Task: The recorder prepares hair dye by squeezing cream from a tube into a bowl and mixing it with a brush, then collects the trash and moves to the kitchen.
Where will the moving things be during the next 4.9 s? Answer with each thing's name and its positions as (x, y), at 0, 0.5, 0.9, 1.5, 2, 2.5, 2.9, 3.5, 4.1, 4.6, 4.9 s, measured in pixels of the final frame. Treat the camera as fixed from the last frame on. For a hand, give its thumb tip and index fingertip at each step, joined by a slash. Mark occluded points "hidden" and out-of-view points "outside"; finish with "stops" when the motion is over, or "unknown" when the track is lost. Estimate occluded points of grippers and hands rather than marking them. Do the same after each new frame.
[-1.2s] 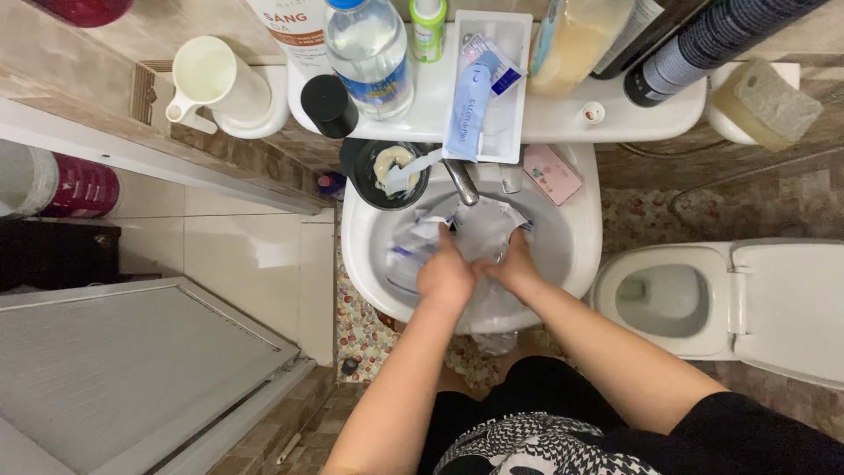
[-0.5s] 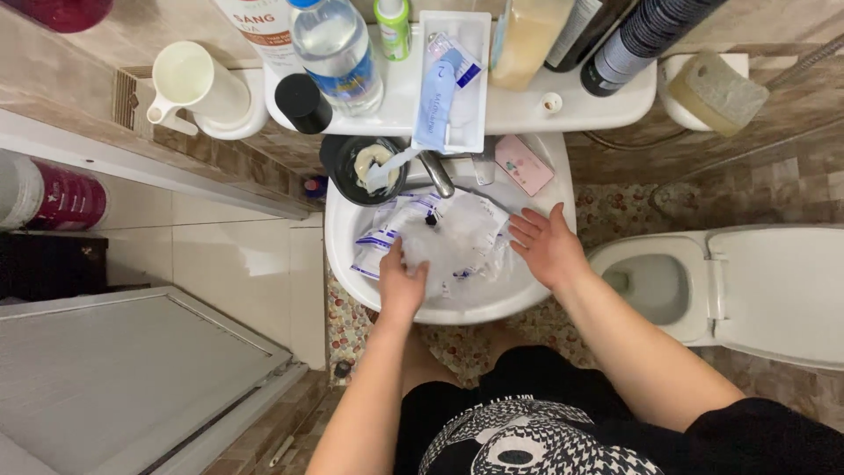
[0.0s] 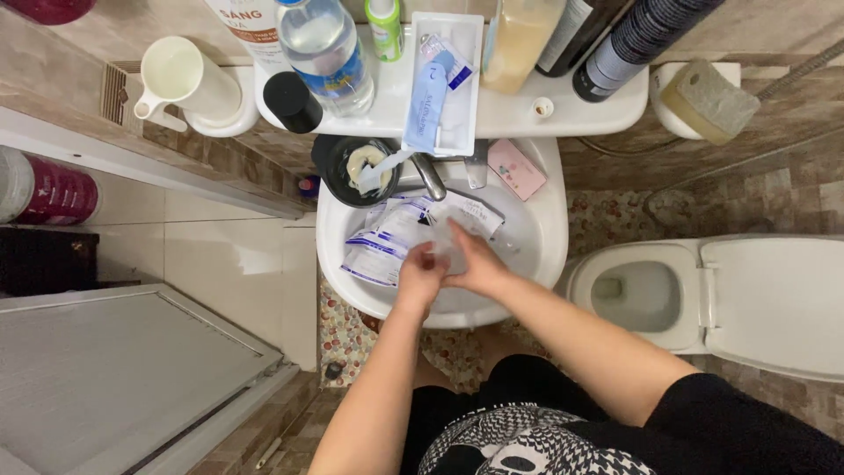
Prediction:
white plastic tray with blue dye tube: (442, 84) (442, 84) (434, 87) (437, 114) (433, 145) (430, 274) (422, 258) (429, 248) (445, 235) (443, 234) (437, 236)
clear plastic gloves: (448, 251) (516, 267) (538, 283) (551, 283) (546, 284) (520, 289) (501, 290) (485, 308) (469, 308) (461, 300) (462, 303)
left hand: (441, 261)/(425, 244) (422, 178)/(400, 170) (402, 139)/(400, 137) (404, 161)/(398, 155) (377, 194)/(379, 192) (383, 282)/(384, 285) (385, 256)/(380, 254) (396, 259)/(392, 262) (435, 271)/(429, 275) (426, 241)/(387, 245) (442, 242)/(404, 251)
right hand: (444, 283)/(451, 222) (547, 250)/(546, 245) (571, 263)/(573, 267) (585, 259)/(575, 245) (564, 243)/(558, 245) (513, 267)/(522, 231) (481, 246)/(488, 229) (464, 252)/(467, 254) (446, 246)/(469, 243) (443, 251)/(465, 230) (447, 256)/(459, 231)

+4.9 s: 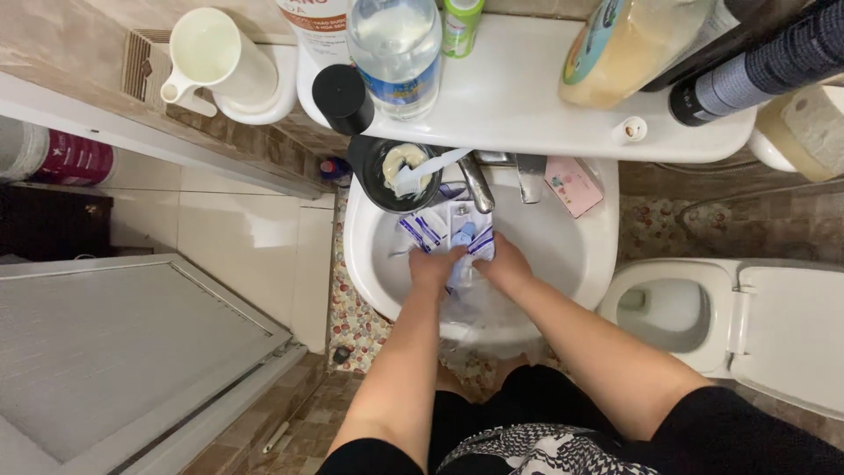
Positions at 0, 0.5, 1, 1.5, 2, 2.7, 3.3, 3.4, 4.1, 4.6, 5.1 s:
white plastic tray with blue dye tube: (464, 240) (459, 261) (406, 301) (339, 308) (174, 308) (251, 391) hidden hidden hidden (208, 337) (2, 305)
white and purple instruction sheet: (433, 232) (426, 252) (376, 303) (294, 314) (79, 320) (154, 419) hidden hidden hidden (84, 407) outside
clear plastic gloves: (485, 314) (499, 345) (508, 374) (551, 308) (477, 270) (352, 306) (463, 317) (459, 314) (440, 299) (277, 249) (65, 293)
left hand: (471, 249)/(428, 253) (486, 270)/(440, 274) (430, 312)/(395, 314) (356, 312)/(331, 322) (187, 306)/(180, 318) (257, 375)/(257, 383) unknown
right hand: (474, 263)/(488, 236) (476, 292)/(481, 272) (481, 322)/(477, 291) (525, 237)/(513, 247) (453, 184)/(449, 209) (317, 280)/(323, 275) (429, 300)/(437, 299) (433, 295)/(440, 292) (421, 284)/(417, 281) (245, 244)/(242, 224) (7, 284)/(4, 263)

